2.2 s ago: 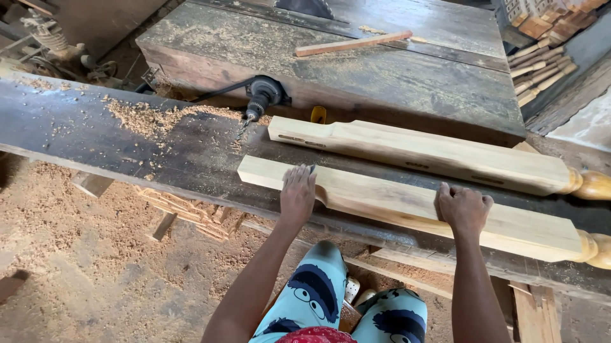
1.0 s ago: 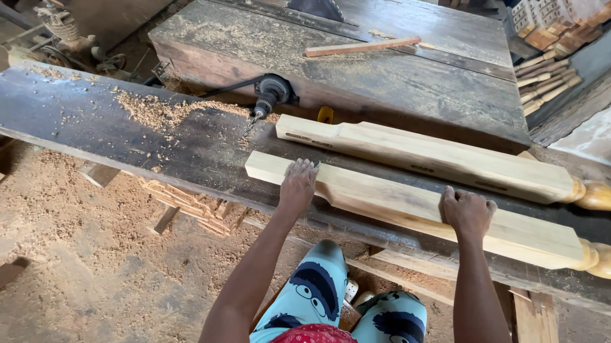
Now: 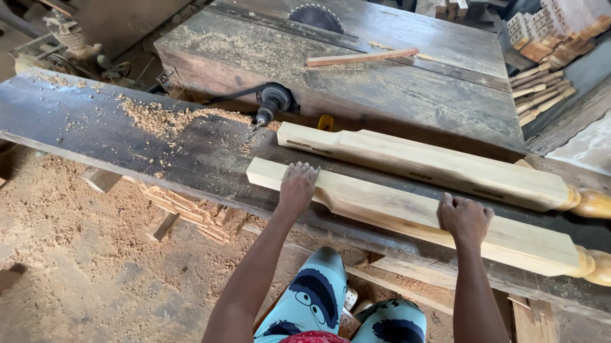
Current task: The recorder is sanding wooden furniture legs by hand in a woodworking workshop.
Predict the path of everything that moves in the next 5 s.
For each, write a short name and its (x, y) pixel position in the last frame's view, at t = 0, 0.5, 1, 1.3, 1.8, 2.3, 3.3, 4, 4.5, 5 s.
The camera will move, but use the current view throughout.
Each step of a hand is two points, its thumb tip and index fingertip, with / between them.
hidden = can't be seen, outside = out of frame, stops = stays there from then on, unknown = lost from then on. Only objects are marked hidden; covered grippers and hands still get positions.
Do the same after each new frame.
small grey-green sandpaper pad: (314, 171) (313, 168) (318, 172) (291, 173) (314, 178) (306, 180) (261, 157) (283, 158) (260, 149) (259, 145)
left hand: (315, 173)/(310, 168) (314, 173)/(309, 166) (317, 175)/(313, 170) (289, 178)/(291, 169) (311, 182)/(308, 176) (298, 178)/(297, 175) (266, 162)/(262, 151) (279, 165)/(280, 152) (265, 148)/(261, 155) (263, 148)/(256, 158)
right hand: (446, 194)/(451, 211) (447, 194)/(451, 212) (448, 194)/(453, 209) (449, 194)/(451, 209) (449, 192)/(453, 206) (448, 192)/(452, 208) (449, 191)/(452, 209) (449, 190)/(454, 202) (435, 188)/(441, 197) (294, 179)/(309, 156)

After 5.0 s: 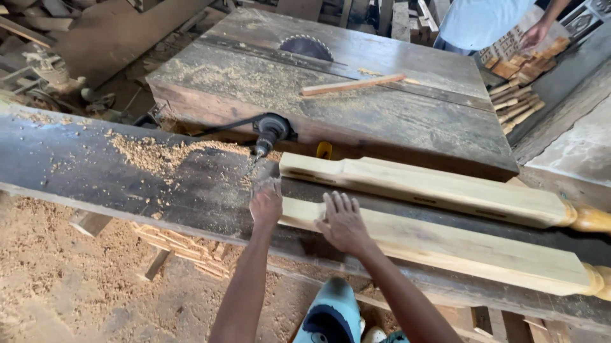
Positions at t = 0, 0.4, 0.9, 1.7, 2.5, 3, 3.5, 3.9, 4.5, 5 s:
left hand: (277, 186)/(270, 195) (277, 182)/(272, 181) stops
right hand: (317, 218)/(329, 192) (299, 213)/(310, 194) (318, 229)/(316, 210) (332, 224)/(345, 201) (472, 240)/(489, 220) (480, 228)/(511, 218) (334, 214)/(347, 194) (307, 209)/(318, 188) (360, 211)/(368, 194) (439, 219)/(451, 203)

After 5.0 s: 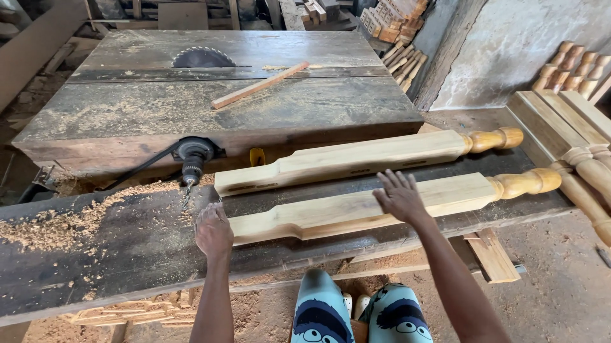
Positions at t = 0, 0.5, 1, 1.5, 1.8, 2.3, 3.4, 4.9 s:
small grey-green sandpaper pad: (215, 207) (216, 206) (208, 208) (65, 190) (310, 113) (316, 114) (242, 228) (268, 222)
left hand: (219, 206)/(213, 211) (220, 206)/(215, 209) (206, 204)/(210, 215) (98, 193)/(126, 185) (289, 98)/(292, 114) (290, 103)/(295, 121) (248, 237)/(241, 215) (271, 231)/(264, 221)
right hand: (375, 189)/(380, 171) (403, 181)/(418, 167) (308, 206)/(310, 180) (587, 85)/(606, 71) (358, 90)/(352, 91) (340, 114)/(341, 110) (405, 168)/(413, 185) (403, 174)/(408, 180)

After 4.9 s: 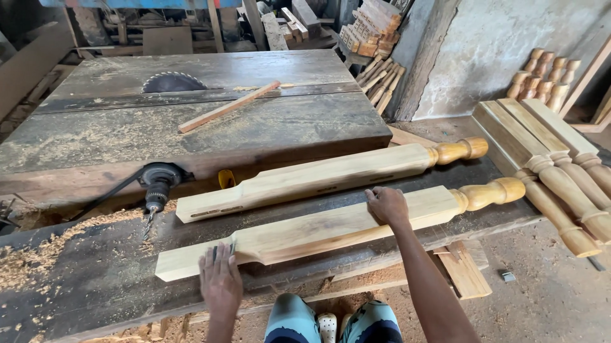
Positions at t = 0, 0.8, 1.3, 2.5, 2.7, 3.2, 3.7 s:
small grey-green sandpaper pad: (229, 248) (208, 259) (224, 254) (166, 256) (222, 247) (167, 249) (184, 250)
left hand: (231, 257)/(226, 246) (207, 261)/(203, 254) (224, 259)/(217, 250) (172, 254)/(160, 249) (218, 250)/(212, 242) (173, 247)/(160, 242) (192, 252)/(186, 241)

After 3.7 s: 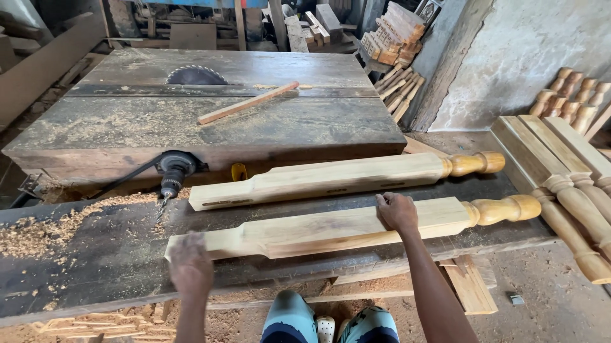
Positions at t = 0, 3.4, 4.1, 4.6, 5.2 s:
small grey-green sandpaper pad: (196, 239) (178, 230) (210, 244) (188, 242) (181, 246)
left hand: (203, 242)/(198, 231) (181, 245)/(187, 228) (200, 252)/(201, 234) (198, 248)/(193, 231) (191, 251)/(184, 235)
right hand: (377, 196)/(381, 202) (597, 296)/(544, 261) (449, 211)/(397, 200) (411, 185)/(401, 190) (386, 195)/(390, 195)

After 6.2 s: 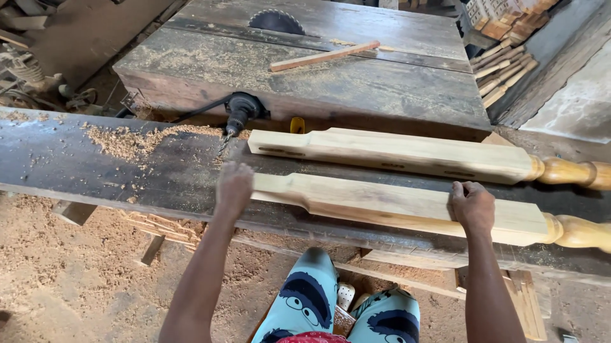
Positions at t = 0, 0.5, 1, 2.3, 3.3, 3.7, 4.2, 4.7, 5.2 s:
small grey-green sandpaper pad: (243, 171) (297, 167) (266, 173) (240, 178) (336, 186) (291, 173) (285, 179) (285, 177) (268, 182)
left hand: (252, 177)/(251, 174) (290, 172)/(294, 183) (272, 181)/(269, 168) (244, 186)/(245, 169) (337, 190)/(332, 178) (296, 188)/(295, 173) (287, 178)/(285, 173) (287, 182)/(285, 169) (268, 186)/(266, 173)

